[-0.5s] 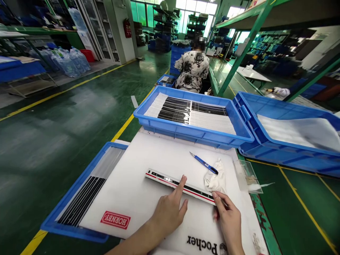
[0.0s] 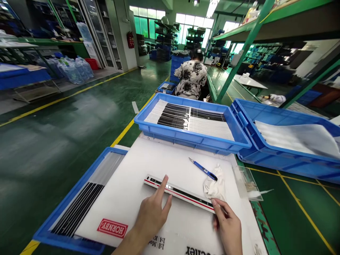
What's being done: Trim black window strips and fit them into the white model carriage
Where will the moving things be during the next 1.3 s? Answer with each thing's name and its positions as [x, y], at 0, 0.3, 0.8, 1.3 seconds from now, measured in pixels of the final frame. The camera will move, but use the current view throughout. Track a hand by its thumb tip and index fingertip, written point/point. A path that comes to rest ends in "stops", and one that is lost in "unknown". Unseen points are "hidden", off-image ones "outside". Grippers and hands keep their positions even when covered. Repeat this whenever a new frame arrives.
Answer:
left hand: [168, 196]/[167, 175] [167, 199]/[167, 177] [154, 190]/[153, 172] [152, 192]/[152, 174]

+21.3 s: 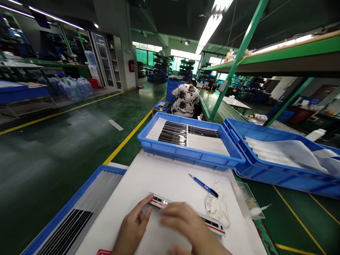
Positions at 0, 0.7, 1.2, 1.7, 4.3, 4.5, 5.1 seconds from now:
white model train carriage with red stripe: [186, 214] [180, 208] [196, 213] [201, 205] [192, 208] [189, 218] [190, 218]
left hand: [151, 207]/[152, 195] [141, 198]/[128, 186] [158, 188]/[155, 175] [146, 185]/[145, 180] [180, 219]/[188, 196] [178, 234]/[183, 205] [181, 232]/[176, 197]
right hand: [181, 229]/[178, 207] [200, 222]/[199, 213] [221, 240]/[220, 214] [264, 222]/[243, 199] unknown

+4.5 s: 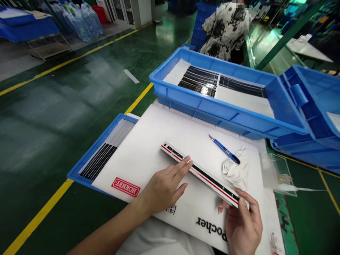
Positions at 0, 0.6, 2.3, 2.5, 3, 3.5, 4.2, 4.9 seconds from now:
white model train carriage with red stripe: [199, 174] [201, 173] [200, 175] [201, 175] [201, 175] [202, 174] [202, 180] [192, 179]
left hand: [186, 183]/[196, 162] [189, 182]/[188, 152] [173, 164]/[169, 144] [171, 164]/[169, 144] [166, 165]/[172, 148] [167, 166]/[171, 148] [172, 164]/[175, 143] [170, 168]/[171, 157]
right hand: [240, 197]/[238, 192] [239, 198]/[239, 193] [238, 198]/[241, 194] [238, 198]/[240, 194] [240, 198]/[239, 192] [241, 193]/[236, 189] [247, 196]/[237, 188] [178, 167]/[178, 162]

